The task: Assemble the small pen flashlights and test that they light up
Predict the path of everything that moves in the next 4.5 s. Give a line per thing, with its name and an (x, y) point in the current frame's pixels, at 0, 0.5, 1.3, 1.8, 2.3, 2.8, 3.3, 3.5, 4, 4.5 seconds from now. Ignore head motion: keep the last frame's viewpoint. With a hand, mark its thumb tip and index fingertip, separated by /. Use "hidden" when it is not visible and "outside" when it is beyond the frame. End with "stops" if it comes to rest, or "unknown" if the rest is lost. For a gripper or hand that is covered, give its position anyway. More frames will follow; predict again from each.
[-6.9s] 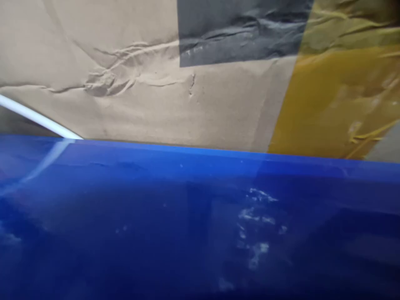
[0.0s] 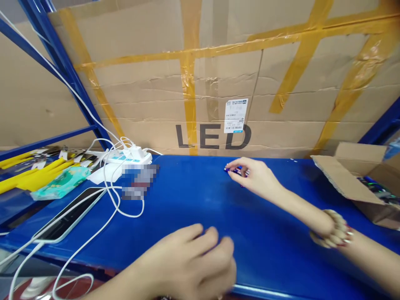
blue pen flashlight body: hidden (224, 185) (223, 191) (223, 190) (229, 191) (228, 186) (226, 180) stops
left hand: (230, 255)/(230, 257) (213, 191)/(221, 195) (220, 185)/(219, 193) (209, 185)/(212, 176) (210, 182)/(216, 179) (206, 176)/(210, 176) (208, 166)/(213, 165) (208, 167)/(215, 167) (214, 169)/(223, 170) (212, 169)/(220, 169)
right hand: (232, 171)/(229, 168) (224, 185)/(219, 182) (220, 193)/(212, 194) (224, 189)/(215, 189) (226, 191)/(218, 192) (222, 186)/(217, 188) (221, 179)/(216, 182) (221, 179)/(216, 182) (219, 184)/(218, 184) (219, 180)/(214, 181)

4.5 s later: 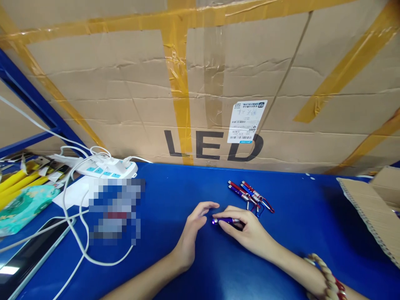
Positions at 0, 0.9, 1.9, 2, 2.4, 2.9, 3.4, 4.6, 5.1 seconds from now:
blue pen flashlight body: (225, 221) (226, 219) (228, 220) (228, 219) (227, 220) (227, 222) (219, 213) (216, 225) (219, 232)
end cap with purple carabiner: hidden hidden hidden hidden hidden hidden (240, 225) (244, 213) (242, 210)
left hand: (208, 214)/(220, 208) (208, 218)/(221, 211) (211, 218)/(221, 210) (211, 218)/(221, 210) (212, 220)/(221, 212) (214, 219)/(222, 211) (214, 213)/(219, 210) (228, 235)/(226, 237) (221, 246)/(224, 248)
right hand: (218, 221)/(211, 217) (221, 220)/(212, 214) (220, 224)/(213, 215) (220, 223)/(212, 216) (219, 222)/(213, 224) (219, 225)/(211, 219) (230, 235)/(215, 204) (234, 210)/(230, 206) (235, 209)/(228, 204)

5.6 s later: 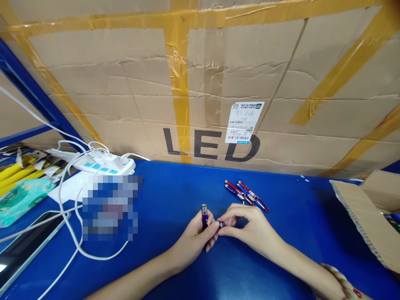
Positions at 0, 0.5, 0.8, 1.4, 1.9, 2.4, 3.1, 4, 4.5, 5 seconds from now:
blue pen flashlight body: (205, 218) (204, 218) (210, 226) (215, 232) (215, 235) (210, 226) (209, 227) (212, 236) (208, 225) (212, 233)
end cap with purple carabiner: (224, 223) (221, 227) (227, 218) (231, 230) (232, 237) (228, 231) (220, 230) (221, 242) (217, 229) (221, 240)
left hand: (221, 219)/(209, 226) (221, 219)/(209, 226) (212, 212)/(213, 233) (223, 232)/(224, 242) (223, 234)/(224, 242) (218, 225)/(225, 223) (218, 224)/(223, 230) (216, 232)/(219, 246) (212, 225)/(222, 221) (216, 231)/(222, 241)
right hand: (217, 231)/(218, 225) (219, 225)/(218, 229) (227, 213)/(229, 216) (226, 231)/(229, 231) (222, 238)/(230, 235) (220, 224)/(225, 224) (229, 226)/(221, 225) (221, 234)/(227, 237) (220, 225)/(219, 218) (222, 232)/(226, 232)

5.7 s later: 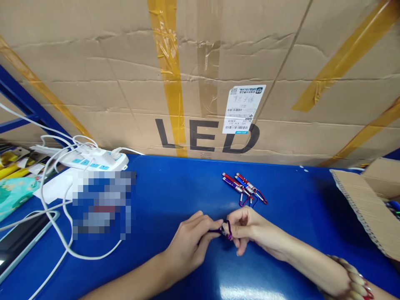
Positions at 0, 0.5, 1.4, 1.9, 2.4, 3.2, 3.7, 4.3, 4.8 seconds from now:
blue pen flashlight body: (212, 231) (205, 222) (215, 236) (208, 222) (214, 223) (205, 221) (203, 217) (210, 222) (208, 231)
end cap with purple carabiner: (227, 230) (217, 214) (229, 248) (222, 229) (232, 228) (250, 244) stops
silver button battery: hidden hidden hidden hidden hidden (361, 281) (361, 281) (336, 267) hidden
left hand: (218, 227)/(224, 233) (214, 222)/(220, 221) (217, 233)/(221, 246) (212, 220)/(220, 221) (209, 224)/(222, 225) (213, 215)/(209, 225) (212, 212)/(208, 221) (217, 218)/(213, 229) (218, 232)/(215, 237)
right hand: (222, 234)/(229, 239) (222, 216)/(210, 204) (224, 241)/(229, 242) (218, 213)/(217, 220) (213, 228)/(207, 227) (345, 294)/(324, 254) outside (355, 278)/(336, 271) (225, 234)/(213, 229)

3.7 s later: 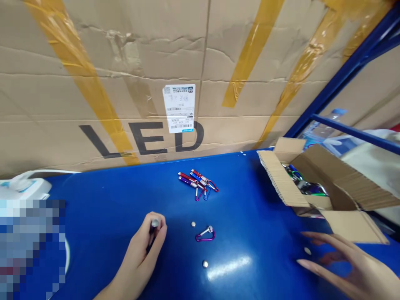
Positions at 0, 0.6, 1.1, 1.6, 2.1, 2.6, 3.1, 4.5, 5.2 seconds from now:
blue pen flashlight body: (153, 230) (160, 233) (159, 244) (153, 236) (156, 238) (158, 238) (162, 239) stops
silver button battery: (205, 264) (205, 264) (205, 264) (205, 264) (205, 264) (205, 264) (205, 264) (205, 264) (193, 248)
silver button battery: (193, 224) (193, 224) (193, 224) (193, 224) (193, 219) (195, 214) (166, 231) hidden hidden
silver button battery: (308, 251) (265, 227) hidden hidden hidden hidden hidden hidden hidden
left hand: (163, 221)/(160, 232) (168, 226)/(164, 239) (170, 240)/(167, 247) (166, 232)/(157, 241) (168, 235)/(161, 243) (167, 240)/(163, 244) (169, 247)/(166, 247) stops
right hand: (300, 258)/(299, 236) (272, 231)/(265, 230) (169, 243)/(158, 243) (185, 230)/(182, 219) (194, 223)/(190, 219) (197, 212)/(191, 210) (173, 227)/(166, 232) (202, 273)/(194, 261) (200, 247)/(195, 250)

